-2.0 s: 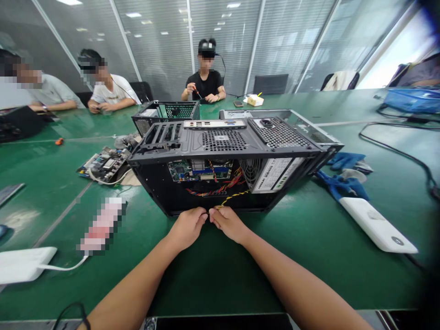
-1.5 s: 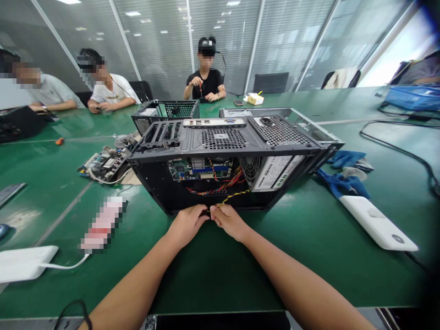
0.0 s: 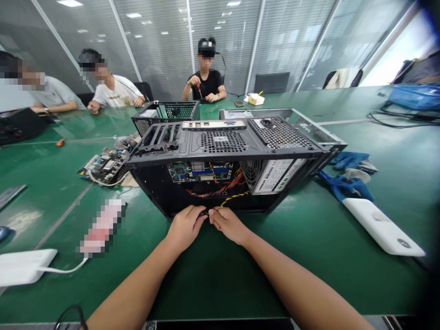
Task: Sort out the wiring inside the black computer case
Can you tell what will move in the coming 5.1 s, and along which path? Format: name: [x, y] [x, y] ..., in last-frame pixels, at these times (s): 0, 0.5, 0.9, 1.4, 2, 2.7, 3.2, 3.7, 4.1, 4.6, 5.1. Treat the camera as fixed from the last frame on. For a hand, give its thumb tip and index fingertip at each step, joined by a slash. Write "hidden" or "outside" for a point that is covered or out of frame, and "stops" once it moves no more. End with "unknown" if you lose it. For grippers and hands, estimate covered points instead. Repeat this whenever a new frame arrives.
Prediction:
left hand: [204, 216]/[206, 212] [205, 216]/[207, 219] [206, 220]/[206, 220] [206, 218]/[207, 221] [206, 217]/[206, 222] [205, 216]/[207, 220] [206, 217]/[207, 220] [206, 216]/[206, 222] [208, 216]/[207, 222] [206, 217]/[207, 219] [209, 217]/[207, 223]

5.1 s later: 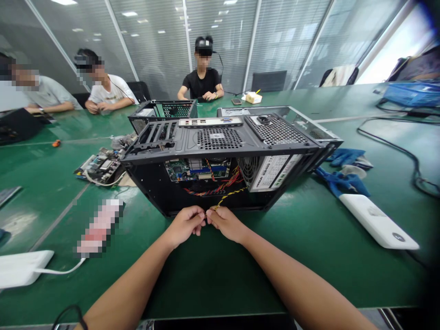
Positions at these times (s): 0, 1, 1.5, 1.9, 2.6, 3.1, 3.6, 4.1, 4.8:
left hand: [206, 215]/[205, 221] [207, 215]/[204, 220] [205, 215]/[204, 215] [206, 214]/[205, 219] [207, 218]/[206, 215] [207, 217]/[206, 216] [204, 214]/[203, 213] [201, 207]/[201, 216] [203, 215]/[205, 214]
right hand: [205, 210]/[210, 224] [204, 211]/[210, 224] [207, 206]/[210, 221] [206, 207]/[210, 222] [212, 203]/[211, 218] [215, 200]/[211, 214] [216, 200]/[215, 214] [209, 205]/[214, 216] [208, 206]/[210, 219]

